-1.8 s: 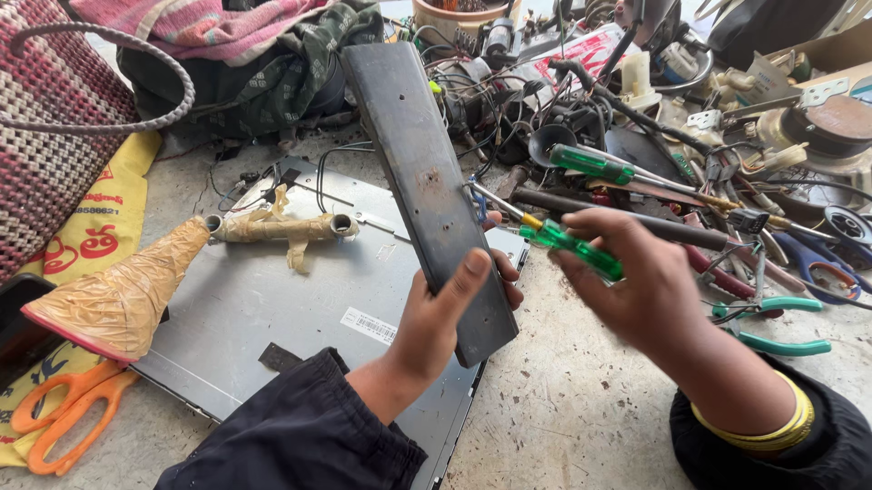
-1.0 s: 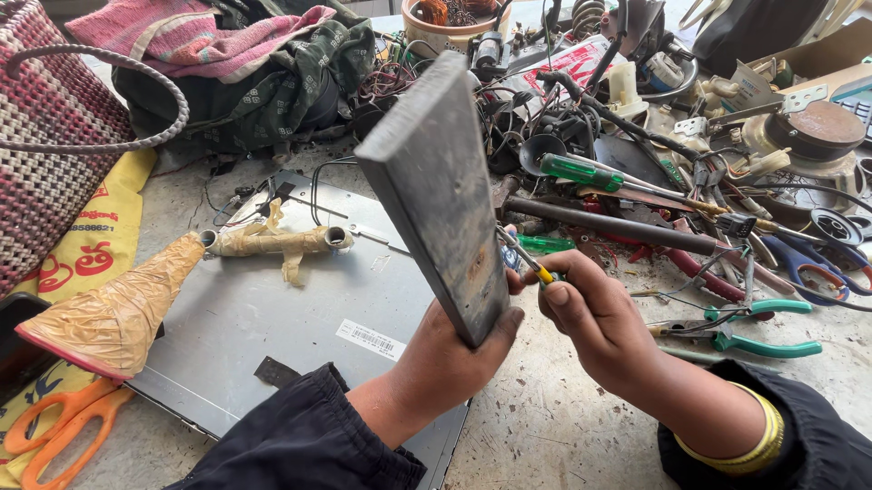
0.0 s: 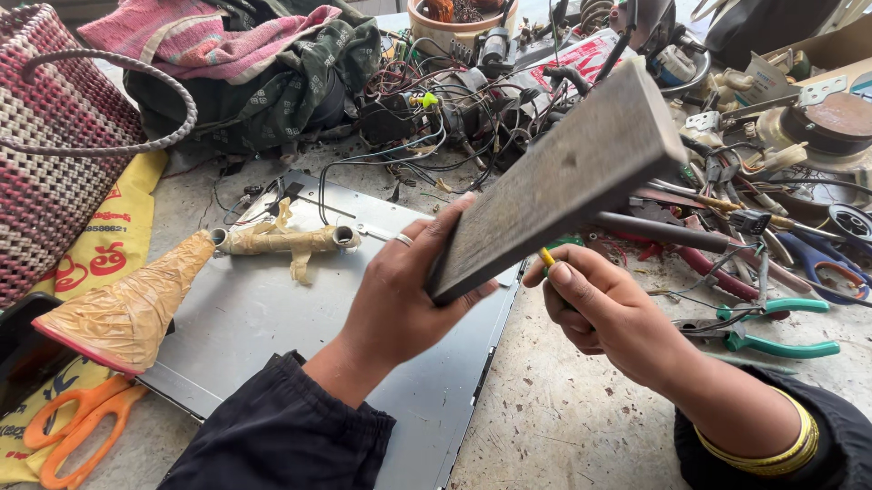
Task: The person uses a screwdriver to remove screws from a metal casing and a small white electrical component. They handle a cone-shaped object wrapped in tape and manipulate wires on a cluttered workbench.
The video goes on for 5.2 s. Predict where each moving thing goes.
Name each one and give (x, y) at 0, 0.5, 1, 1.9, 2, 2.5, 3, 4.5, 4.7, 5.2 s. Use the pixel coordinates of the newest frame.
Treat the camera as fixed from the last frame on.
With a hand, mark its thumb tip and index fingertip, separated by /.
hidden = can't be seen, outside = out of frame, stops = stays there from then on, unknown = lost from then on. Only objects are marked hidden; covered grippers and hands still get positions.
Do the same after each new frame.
long dark rectangular plate: (556, 180) (475, 230) (508, 312) (447, 242) (451, 238) (467, 231) (507, 273) (469, 247) (492, 253) (536, 319)
small green screwdriver with yellow collar: (550, 263) (570, 254) (633, 271) (557, 297) (560, 303) (551, 298) (558, 259) (506, 245) (529, 236) (552, 265)
small twisted blue wire: (522, 246) (526, 242) (533, 268) (544, 310) (540, 310) (522, 292) (530, 279) (469, 247) (489, 253) (546, 311)
left hand: (491, 290)/(465, 196) (467, 270)/(536, 270) (492, 285)/(562, 377) (545, 343)/(492, 228) (543, 342)/(488, 239) (524, 319)/(509, 273) (498, 297)/(533, 321) (437, 251)/(506, 255) (449, 258)/(522, 263) (509, 294)/(561, 321)
right hand: (564, 270)/(534, 281) (557, 270)/(561, 253) (604, 279)/(630, 245) (574, 302)/(556, 297) (585, 316)/(560, 301) (553, 332)/(571, 288) (556, 268)/(556, 240) (543, 309)/(540, 279) (553, 275)/(558, 252) (559, 295)/(549, 235)

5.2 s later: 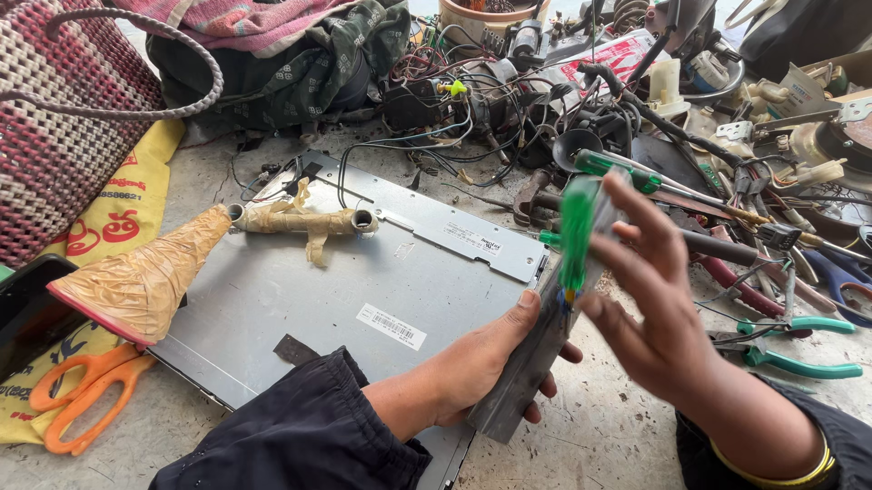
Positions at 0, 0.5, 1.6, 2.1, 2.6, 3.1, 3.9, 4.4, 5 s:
long dark rectangular plate: (548, 320) (508, 254) (555, 273) (550, 269) (546, 255) (561, 253) (533, 271) (543, 256) (579, 239)
small green screwdriver with yellow collar: (574, 265) (534, 268) hidden hidden hidden hidden hidden hidden (664, 350)
small twisted blue wire: (564, 312) (505, 247) hidden (574, 289) (554, 298) (558, 294) (542, 276) hidden hidden
left hand: (522, 293)/(571, 323) (466, 244)/(539, 269) (525, 288)/(560, 271) (519, 280)/(552, 264) (523, 289)/(538, 248) (536, 299)/(547, 249) (518, 267)/(546, 269) (522, 247)/(555, 266) (570, 238)/(582, 229)
right hand: (579, 297)/(572, 235) (540, 340)/(552, 312) (565, 310)/(555, 288) (592, 301)/(598, 286) (573, 296)/(570, 301) (578, 296)/(576, 277) (561, 281)/(560, 264) (556, 262)/(554, 244) (603, 249)/(603, 231)

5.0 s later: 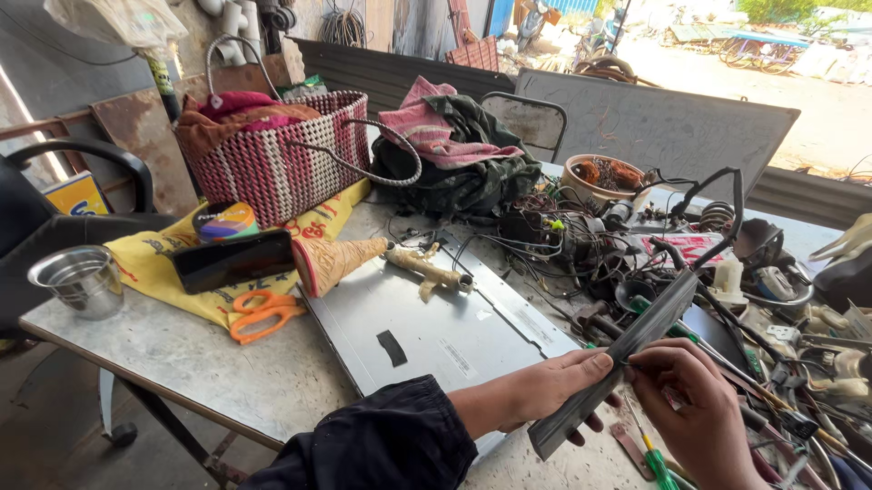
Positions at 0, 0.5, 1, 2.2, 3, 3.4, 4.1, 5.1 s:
long dark rectangular plate: (616, 363) (606, 352) (591, 300) (639, 264) (630, 284) (619, 283) (602, 294) (592, 335)
small twisted blue wire: hidden (608, 374) (570, 351) hidden (616, 383) (620, 380) (650, 418) (650, 418)
left hand: (607, 355)/(622, 361) (585, 369)/(600, 345) (556, 358)/(557, 313) (614, 342)/(596, 283) (607, 371)/(589, 301) (602, 370)/(582, 302) (588, 350)/(579, 293) (532, 348)/(593, 350)
right hand: (634, 379)/(637, 363) (633, 397)/(626, 378) (583, 395)/(579, 357) (641, 346)/(620, 342) (623, 348)/(591, 368) (616, 360)/(604, 355) (589, 400)/(584, 389) (634, 405)/(633, 382)

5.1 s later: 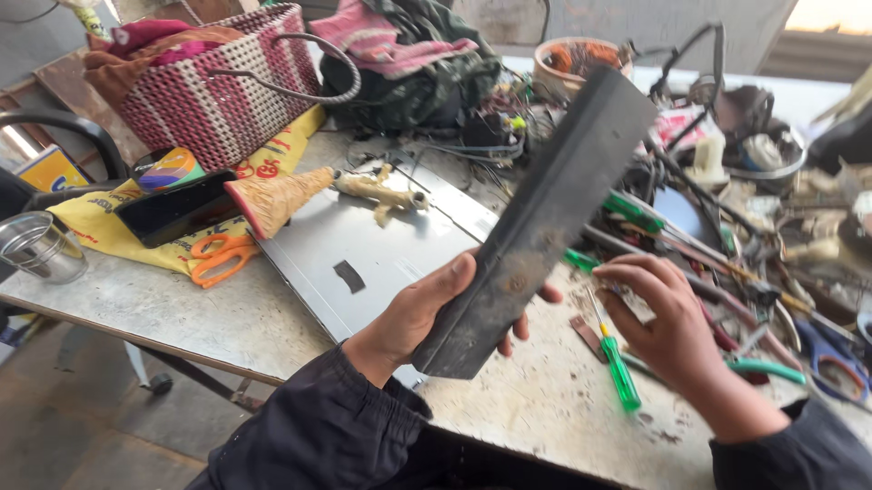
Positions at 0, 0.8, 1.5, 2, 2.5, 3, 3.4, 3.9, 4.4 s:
long dark rectangular plate: (534, 229) (492, 238) (509, 257) (510, 264) (505, 254) (492, 267) (490, 268) (730, 146) outside
left hand: (467, 249)/(542, 246) (491, 262)/(472, 219) (492, 272)/(495, 256) (493, 293)/(495, 273) (490, 283)/(488, 270) (462, 256)/(473, 261) (424, 229)/(462, 258) (391, 223)/(426, 251) (361, 193)/(392, 228)
right hand: (602, 297)/(601, 275) (524, 352)/(537, 308) (589, 337)/(581, 303) (557, 342)/(559, 321) (579, 335)/(564, 321) (545, 338)/(534, 321) (576, 314)/(558, 301) (684, 310)/(693, 267) outside

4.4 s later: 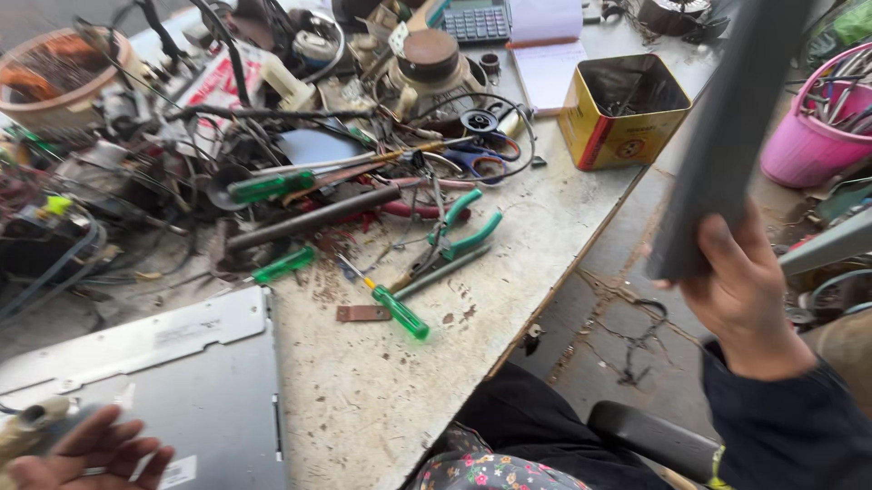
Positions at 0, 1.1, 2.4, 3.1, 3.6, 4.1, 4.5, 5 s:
long dark rectangular plate: (732, 116) (562, 125) (338, 157) (252, 394) (220, 405) (282, 353) hidden hidden
left hand: (11, 443)/(117, 411) (68, 436)/(146, 395) (244, 418)/(239, 359) (153, 418)/(195, 391) (125, 437)/(167, 408) (154, 378)/(222, 344) (144, 346)/(202, 304) (197, 305)/(251, 275)
right hand: (713, 234)/(695, 207) (619, 164)/(601, 165) (434, 215)/(411, 179) (351, 322)/(304, 318) (366, 330)/(312, 322) (369, 309)/(356, 306) (399, 101)/(401, 70) (179, 12)/outside

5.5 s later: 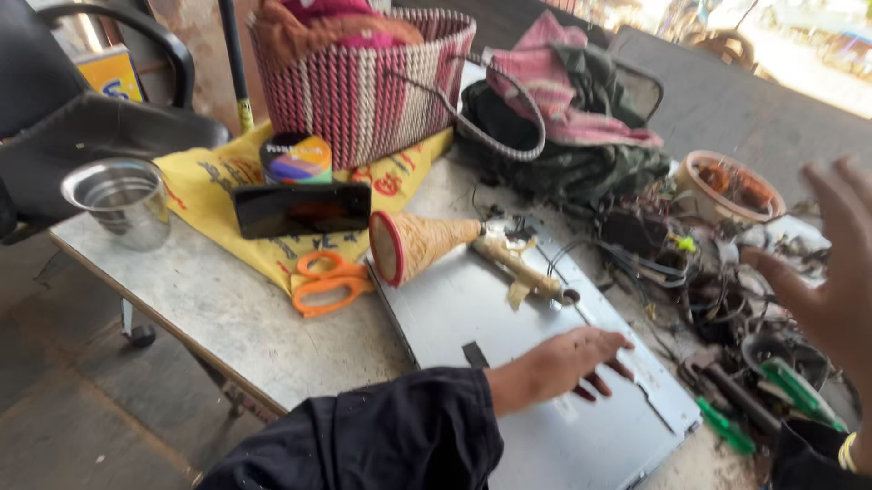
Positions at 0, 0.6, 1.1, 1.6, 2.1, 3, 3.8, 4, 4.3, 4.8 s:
tape-wrapped cone with pipe handle: (420, 242) (420, 242) (423, 266) (486, 234) (545, 371) (562, 403) (617, 415) (616, 424) (573, 407) (582, 423)
left hand: (618, 334)/(631, 352) (533, 256)/(539, 244) (543, 337)/(553, 313) (496, 254)/(488, 213) (526, 294)/(547, 318) (539, 318)/(563, 342) (585, 448)/(633, 412) (594, 464)/(639, 411) outside outside
right hand: (739, 253)/(809, 170) (627, 368)/(625, 332) (573, 388)/(585, 335) (626, 416)/(638, 364) (750, 442)/(755, 409) (644, 484)/(642, 439) (650, 489)/(688, 430) outside/(694, 460) outside outside

